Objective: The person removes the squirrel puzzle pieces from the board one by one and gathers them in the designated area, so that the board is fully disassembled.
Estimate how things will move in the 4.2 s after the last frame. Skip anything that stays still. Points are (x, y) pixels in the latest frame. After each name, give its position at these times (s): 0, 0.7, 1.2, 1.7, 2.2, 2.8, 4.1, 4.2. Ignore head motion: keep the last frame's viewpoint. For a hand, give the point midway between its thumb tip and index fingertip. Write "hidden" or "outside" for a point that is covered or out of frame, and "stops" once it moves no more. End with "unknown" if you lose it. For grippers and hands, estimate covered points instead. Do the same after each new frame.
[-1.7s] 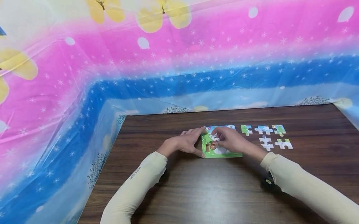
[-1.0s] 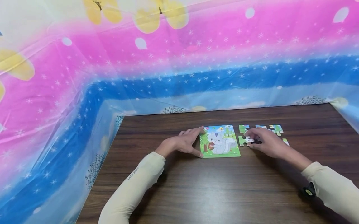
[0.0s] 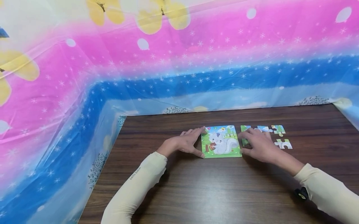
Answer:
green and white corner puzzle piece: (234, 151) (234, 151) (234, 151) (234, 151) (234, 150) (234, 150) (288, 157) (290, 157)
left hand: (201, 140) (201, 140) (206, 137) (208, 138) stops
right hand: (232, 143) (226, 144) (226, 143) (225, 145) (225, 146) (226, 145) (277, 153) (280, 154)

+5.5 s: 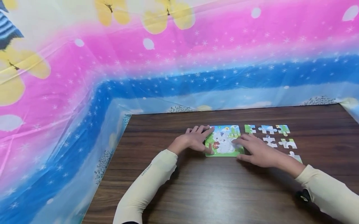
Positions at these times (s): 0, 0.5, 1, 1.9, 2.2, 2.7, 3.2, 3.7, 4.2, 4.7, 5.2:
mostly white edge puzzle piece: (225, 150) (225, 150) (224, 149) (225, 149) (238, 153) (271, 159) (274, 159) stops
right hand: (228, 146) (220, 147) (221, 147) (223, 146) (235, 149) (266, 153) (269, 153) (244, 149) (216, 147) (210, 145) (211, 146)

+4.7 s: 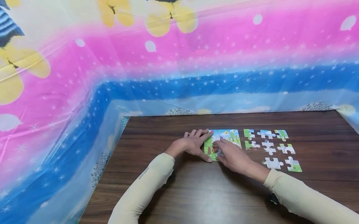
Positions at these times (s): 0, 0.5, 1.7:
green corner puzzle piece with brown patch: (212, 154) (213, 152) (242, 157)
right hand: (209, 149) (210, 150) (237, 152)

